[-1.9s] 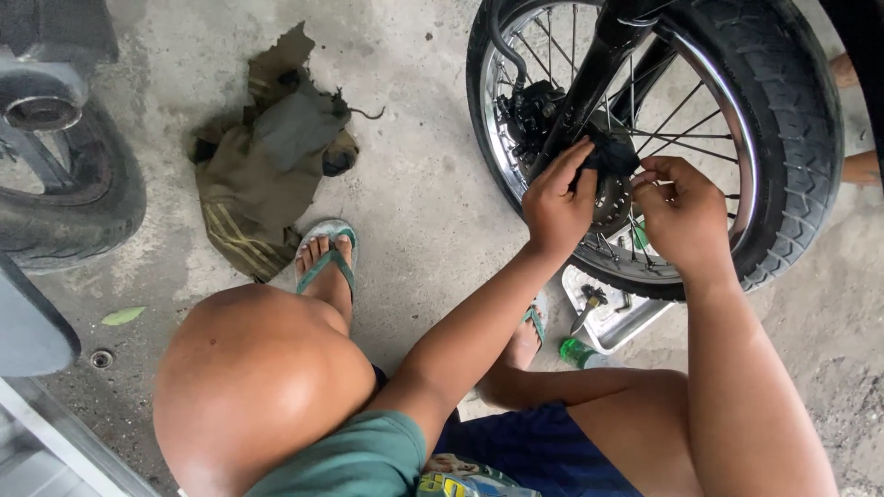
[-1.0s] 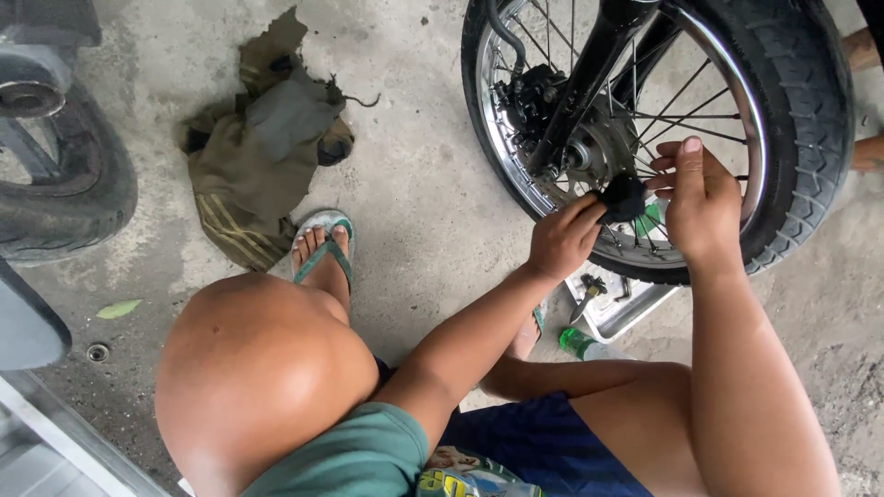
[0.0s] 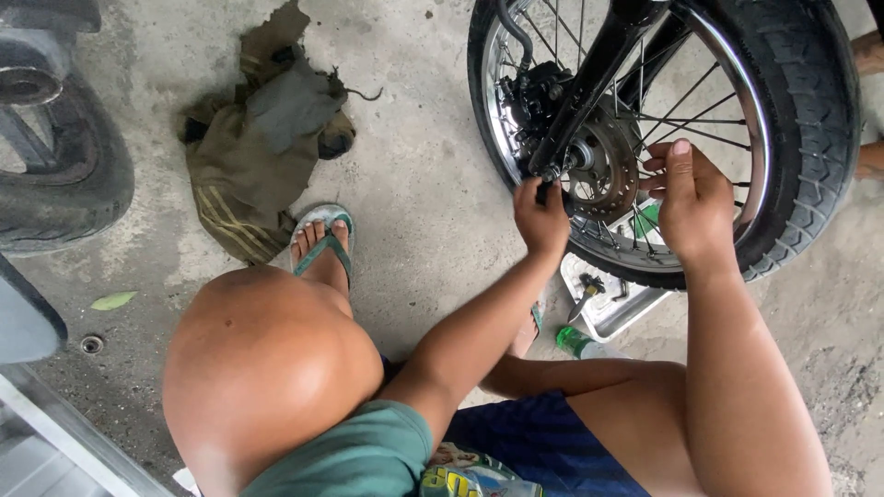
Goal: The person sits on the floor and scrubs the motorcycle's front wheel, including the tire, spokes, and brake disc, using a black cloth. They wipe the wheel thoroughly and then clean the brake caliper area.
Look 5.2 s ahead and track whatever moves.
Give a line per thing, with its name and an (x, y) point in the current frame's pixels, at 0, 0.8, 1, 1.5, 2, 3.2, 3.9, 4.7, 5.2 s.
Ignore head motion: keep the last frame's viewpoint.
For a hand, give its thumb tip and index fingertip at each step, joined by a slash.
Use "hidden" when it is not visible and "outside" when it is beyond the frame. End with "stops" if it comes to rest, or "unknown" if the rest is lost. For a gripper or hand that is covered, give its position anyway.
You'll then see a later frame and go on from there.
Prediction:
black cloth: (547, 185) (542, 178) (576, 197) (565, 184) (561, 189) (541, 195) (565, 188) (586, 118) (560, 127)
left hand: (559, 187)/(553, 183) (562, 203)/(562, 184) (587, 218)/(593, 204) (563, 209)/(557, 179) (560, 213)/(553, 183) (563, 216)/(558, 182) (571, 207)/(567, 194) (589, 136)/(580, 137) (575, 142)/(567, 135)
right hand: (682, 143)/(652, 157) (680, 143)/(649, 158) (665, 150)/(645, 164) (644, 178)/(640, 165) (642, 180)/(639, 165) (643, 179)/(639, 167) (646, 183)/(641, 169) (644, 186)/(637, 175) (644, 193)/(637, 186)

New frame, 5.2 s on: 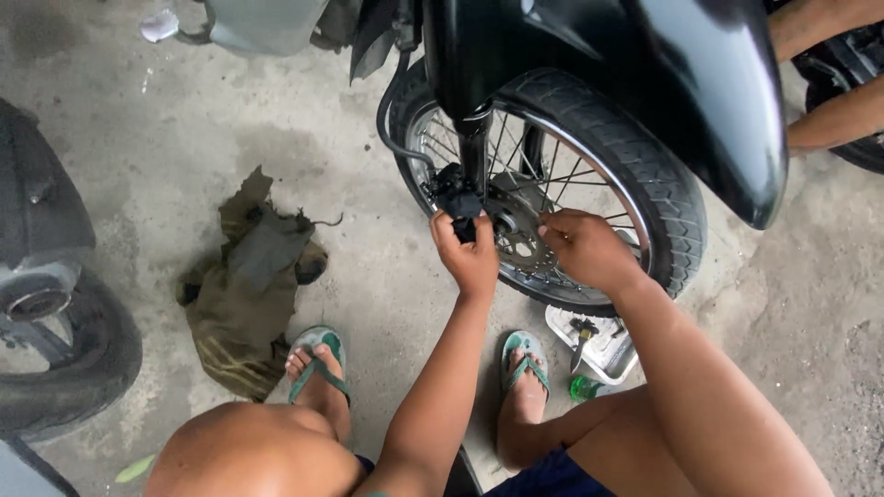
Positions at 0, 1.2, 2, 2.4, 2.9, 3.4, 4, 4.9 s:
black cloth: (460, 203) (450, 172) (523, 198) (521, 200) (516, 204) (512, 194) (525, 240) (499, 214)
left hand: (477, 211)/(468, 208) (465, 186)/(463, 175) (527, 226)/(533, 216) (524, 233)/(532, 220) (526, 239)/(530, 223) (515, 224)/(510, 204) (538, 261)/(542, 269) (507, 233)/(508, 227)

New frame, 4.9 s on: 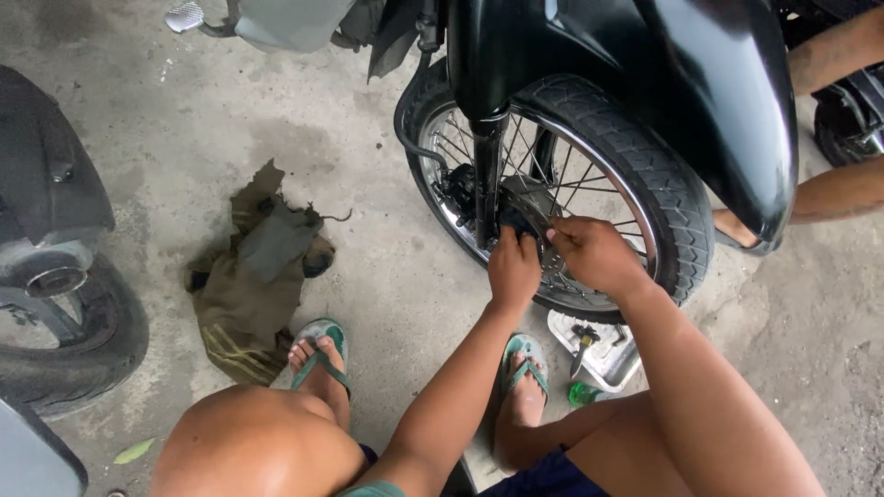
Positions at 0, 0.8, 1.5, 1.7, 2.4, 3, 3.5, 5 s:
black cloth: (515, 222) (519, 223) (516, 223) (517, 225) (487, 258) (519, 274) (511, 273) (505, 267)
left hand: (523, 241)/(523, 236) (526, 236)/(519, 227) (529, 242)/(516, 222) (529, 245)/(527, 236) (524, 267)/(524, 262) (534, 296)/(522, 281) (529, 287)/(522, 266) (500, 243)/(502, 248)
right hand: (556, 236)/(549, 228) (556, 237)/(548, 227) (553, 239)/(546, 231) (551, 236)/(546, 229) (501, 240)/(507, 212) (550, 260)/(547, 246) (534, 268)/(539, 242) (528, 265)/(535, 234)

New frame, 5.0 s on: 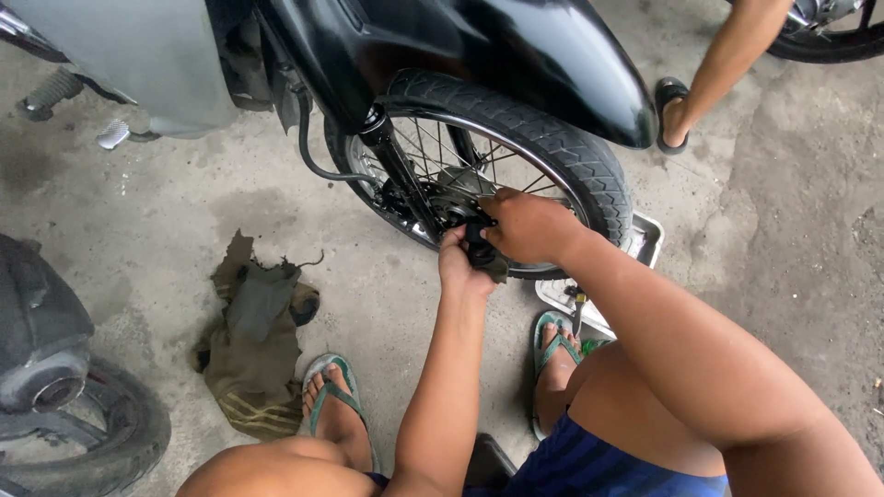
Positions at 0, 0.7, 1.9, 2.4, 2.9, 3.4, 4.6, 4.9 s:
black cloth: (479, 246) (459, 217) (471, 217) (468, 222) (475, 226) (457, 224) (445, 221) (451, 224)
left hand: (465, 227)/(469, 231) (424, 217)/(443, 219) (460, 209)/(464, 209) (447, 198)/(464, 207) (457, 208)/(463, 217) (471, 230)/(473, 232) (461, 224)/(460, 220) (467, 226)/(464, 218)
right hand: (488, 233)/(485, 204) (493, 236)/(486, 205) (494, 237)/(488, 201) (495, 239)/(489, 203) (492, 242)/(485, 201) (490, 246)/(484, 204) (488, 251)/(479, 210) (486, 252)/(478, 210)

